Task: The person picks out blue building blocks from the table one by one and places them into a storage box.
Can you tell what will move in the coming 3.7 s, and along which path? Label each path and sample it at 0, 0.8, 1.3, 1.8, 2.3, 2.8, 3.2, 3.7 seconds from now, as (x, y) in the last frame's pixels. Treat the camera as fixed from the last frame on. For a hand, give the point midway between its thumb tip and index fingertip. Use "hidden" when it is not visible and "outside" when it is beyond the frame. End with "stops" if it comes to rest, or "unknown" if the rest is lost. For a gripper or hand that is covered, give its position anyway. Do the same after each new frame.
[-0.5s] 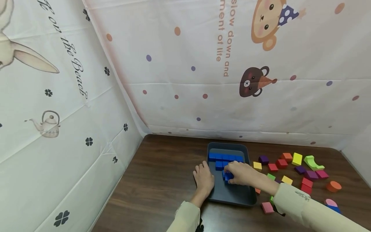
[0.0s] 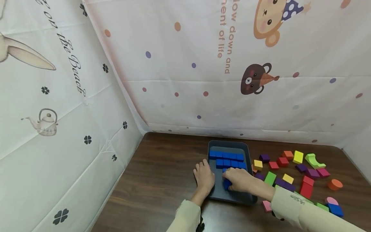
blue cube block: (336, 211) (336, 211) (320, 201) (305, 193) (292, 185) (250, 182) (245, 185) (242, 188)

